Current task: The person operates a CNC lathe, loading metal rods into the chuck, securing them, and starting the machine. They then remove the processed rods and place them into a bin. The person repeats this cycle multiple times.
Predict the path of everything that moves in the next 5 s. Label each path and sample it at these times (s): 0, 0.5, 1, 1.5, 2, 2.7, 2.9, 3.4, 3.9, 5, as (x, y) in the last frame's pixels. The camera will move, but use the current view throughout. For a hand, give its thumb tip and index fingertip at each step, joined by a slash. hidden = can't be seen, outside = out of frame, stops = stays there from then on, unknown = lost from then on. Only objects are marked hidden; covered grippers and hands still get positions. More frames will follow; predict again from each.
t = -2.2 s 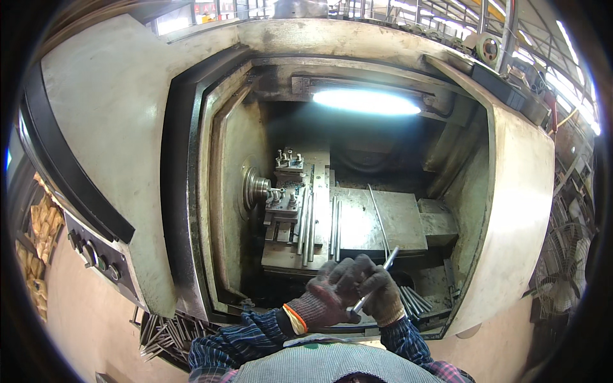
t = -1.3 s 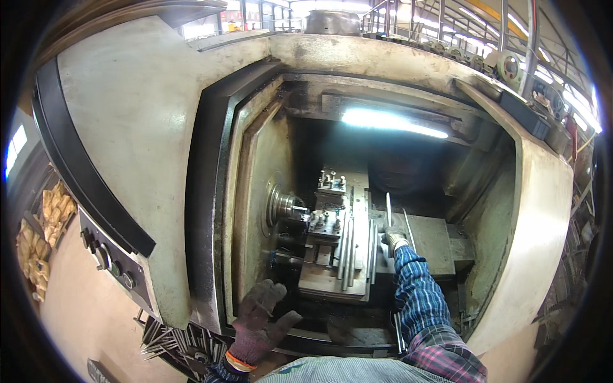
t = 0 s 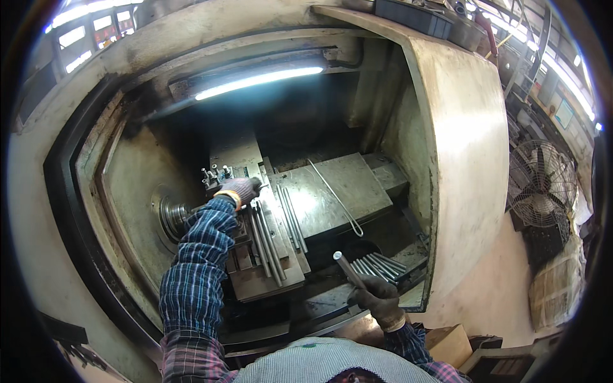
steel rod: (352, 275) (307, 239) (214, 202) (209, 208) (220, 203) hidden hidden hidden hidden hidden
steel rod: (259, 188) (157, 213) hidden outside outside (102, 347) (112, 343) (130, 363) (144, 365) hidden
left hand: (256, 192)/(254, 186) (186, 201)/(173, 173) unknown
right hand: (357, 292)/(353, 277) (319, 256)/(314, 246) (227, 203)/(231, 194) (212, 211)/(215, 204) (244, 200)/(250, 193) (204, 228)/(193, 207) (202, 207)/(196, 199) (192, 249)/(179, 246) (236, 357)/(201, 336) unknown

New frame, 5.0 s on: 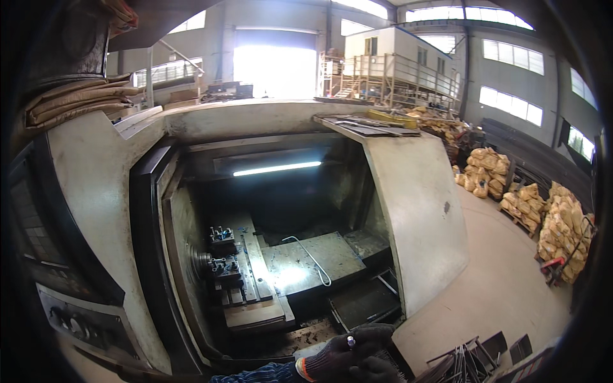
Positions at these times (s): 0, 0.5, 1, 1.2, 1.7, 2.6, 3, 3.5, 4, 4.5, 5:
steel rod: (351, 343) (363, 316) (354, 297) (345, 306) (359, 308) (292, 293) (228, 253) (226, 260) (226, 265) (209, 265) (209, 263)
steel rod: (216, 259) (216, 259) (216, 259) hidden hidden (162, 319) hidden (94, 368) (100, 373) (98, 363) hidden
left hand: (371, 345)/(385, 329) (379, 320)/(382, 296) (257, 247)/(250, 241) (223, 244)/(212, 237) (223, 268)/(221, 263) (177, 307)/(176, 297) (88, 359)/(85, 353) (88, 344)/(79, 337) (87, 351)/(80, 339) (90, 338)/(83, 331) (104, 339)/(96, 332)
right hand: (356, 374)/(356, 366) (361, 326)/(353, 324) (332, 310)/(326, 304) (329, 317)/(323, 310) (344, 322)/(339, 314) (300, 307)/(295, 301) (251, 259)/(254, 255) (236, 261)/(241, 258) (239, 264)/(241, 261) (206, 271)/(213, 265) (206, 265)/(219, 254)

